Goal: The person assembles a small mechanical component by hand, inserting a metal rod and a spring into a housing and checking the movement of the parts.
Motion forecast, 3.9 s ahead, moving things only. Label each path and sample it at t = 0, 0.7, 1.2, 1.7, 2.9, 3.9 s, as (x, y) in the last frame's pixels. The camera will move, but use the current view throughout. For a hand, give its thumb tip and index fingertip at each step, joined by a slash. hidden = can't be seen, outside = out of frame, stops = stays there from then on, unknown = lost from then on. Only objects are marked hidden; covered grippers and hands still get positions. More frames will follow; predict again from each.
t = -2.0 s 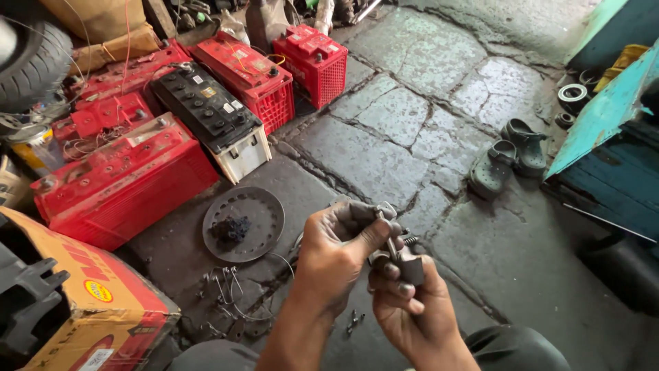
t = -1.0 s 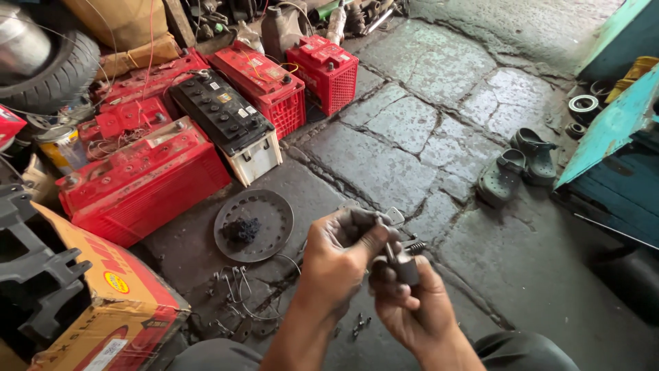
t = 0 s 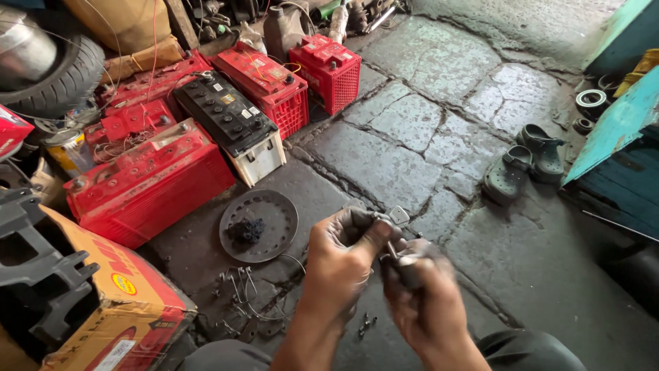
dark folded sleeve piece (housing): (408, 272) (401, 262) (398, 258) (400, 263) (399, 262) (391, 264)
left hand: (388, 222)/(392, 227) (386, 218)/(389, 225) (375, 211)/(382, 215) (385, 213)/(389, 220) (390, 219)/(390, 219) (382, 218)/(382, 221)
right hand: (393, 265)/(396, 260) (398, 262)/(404, 269) (394, 254)/(403, 256) (400, 256)/(406, 259) (407, 251)/(417, 259) (400, 253)/(409, 255)

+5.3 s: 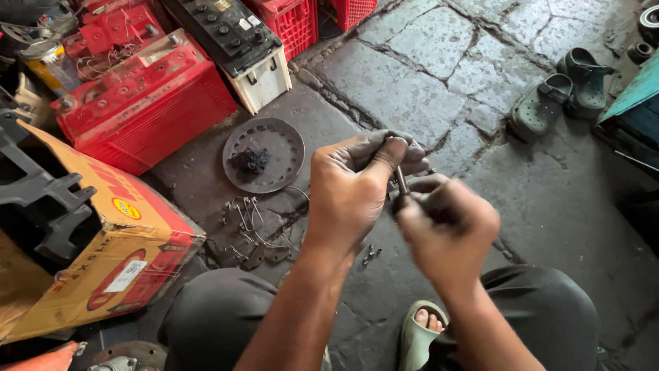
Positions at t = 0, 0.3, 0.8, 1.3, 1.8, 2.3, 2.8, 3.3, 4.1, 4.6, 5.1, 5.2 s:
long metal rod: (399, 177) (399, 177) (408, 179) (411, 177) (407, 176) (412, 180) (409, 183) (409, 178) (401, 176) (427, 156) (409, 170) (407, 166)
dark folded sleeve piece (housing): (406, 203) (422, 208) (430, 207) (438, 210) (433, 209) (435, 212) (415, 208) (420, 206) (415, 205) (440, 199) (431, 193) (435, 190)
left hand: (400, 142)/(411, 142) (395, 139)/(411, 142) (401, 147)/(419, 149) (403, 142)/(417, 147) (400, 140)/(416, 149) (407, 144)/(422, 158) (405, 153)/(420, 164) (409, 148)/(407, 152) (397, 143)/(412, 145) (364, 148)/(331, 116) (404, 146)/(400, 142) (400, 146)/(399, 140)
right hand: (417, 194)/(422, 191) (419, 194)/(420, 189) (422, 192)/(427, 200) (425, 195)/(430, 202) (421, 200)/(427, 203) (438, 196)/(422, 186) (416, 208)/(425, 209) (406, 203)/(422, 203) (420, 188)/(415, 180) (446, 183)/(458, 188) (414, 188)/(420, 186) (415, 188)/(422, 179)

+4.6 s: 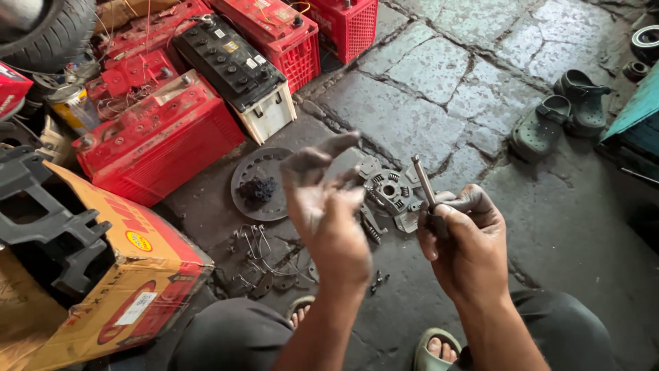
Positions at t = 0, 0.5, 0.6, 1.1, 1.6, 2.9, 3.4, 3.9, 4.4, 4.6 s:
long metal rod: (423, 181) (407, 195) (405, 192) (409, 205) (415, 254) (361, 233) (361, 232) (379, 206) (368, 199) (359, 206)
dark folded sleeve piece (housing): (439, 223) (429, 217) (433, 214) (429, 227) (448, 254) (389, 247) (389, 249) (400, 222) (393, 217) (379, 222)
left hand: (360, 178)/(329, 149) (400, 173)/(397, 169) (397, 173)/(396, 167) (396, 190)/(402, 177) (405, 260)/(396, 251) (346, 222)/(354, 220) (346, 220)/(353, 221) (365, 188)/(370, 189) (354, 182)/(361, 182) (346, 190)/(351, 186)
right hand: (444, 207)/(455, 211) (413, 212)/(418, 210) (414, 212)/(420, 203) (423, 226)/(408, 226) (435, 262)/(434, 247) (378, 250)/(378, 242) (375, 252)/(380, 247) (387, 228)/(391, 225) (380, 220)/(386, 209) (369, 223)/(368, 211)

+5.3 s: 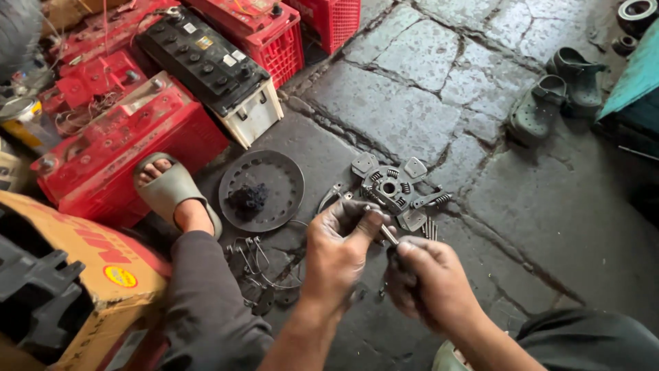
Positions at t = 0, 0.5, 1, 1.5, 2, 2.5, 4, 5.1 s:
long metal rod: (388, 234) (384, 230) (387, 222) (386, 228) (388, 230) (389, 233) (399, 245) hidden
dark folded sleeve piece (housing): (402, 260) (403, 252) (411, 243) (412, 251) (416, 250) (421, 256) (365, 233) hidden
left hand: (380, 213)/(383, 215) (372, 211)/(379, 218) (376, 204)/(384, 214) (375, 209)/(381, 217) (378, 208)/(382, 214) (375, 209)/(382, 214) (397, 226)/(385, 228) (351, 184)/(352, 185)
right hand: (399, 255)/(398, 269) (397, 238)/(399, 262) (404, 233)/(404, 254) (402, 235)/(406, 261) (396, 244)/(395, 262) (413, 243)/(418, 268) (410, 252)/(404, 252) (459, 250)/(465, 247)

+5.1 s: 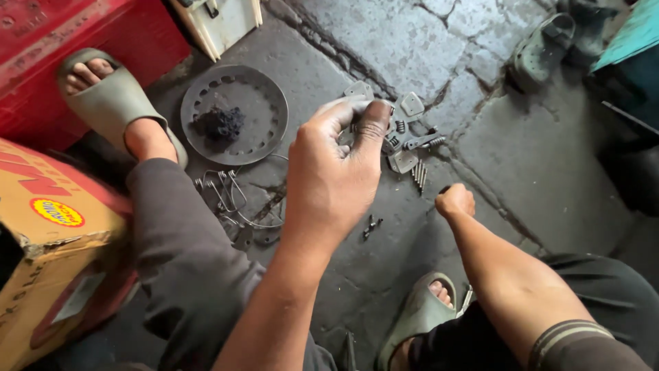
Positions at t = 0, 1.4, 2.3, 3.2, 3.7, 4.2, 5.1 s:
dark folded sleeve piece (housing): hidden hidden (403, 169) (379, 148) (373, 158) (354, 167) (368, 159)
short metal pin: hidden (386, 214) hidden (420, 139) (428, 138) hidden hidden
left hand: (385, 103)/(376, 107) (389, 94)/(376, 121) (409, 150)/(438, 153) (399, 147)/(383, 114) (412, 148)/(406, 132) (382, 155)/(383, 149) (377, 165)/(381, 133)
right hand: (443, 196)/(449, 192) (389, 226)/(385, 213) (428, 124)/(428, 132) (437, 151)/(433, 131) (438, 147)/(424, 131) (417, 161)/(427, 141) (393, 184)/(398, 159)

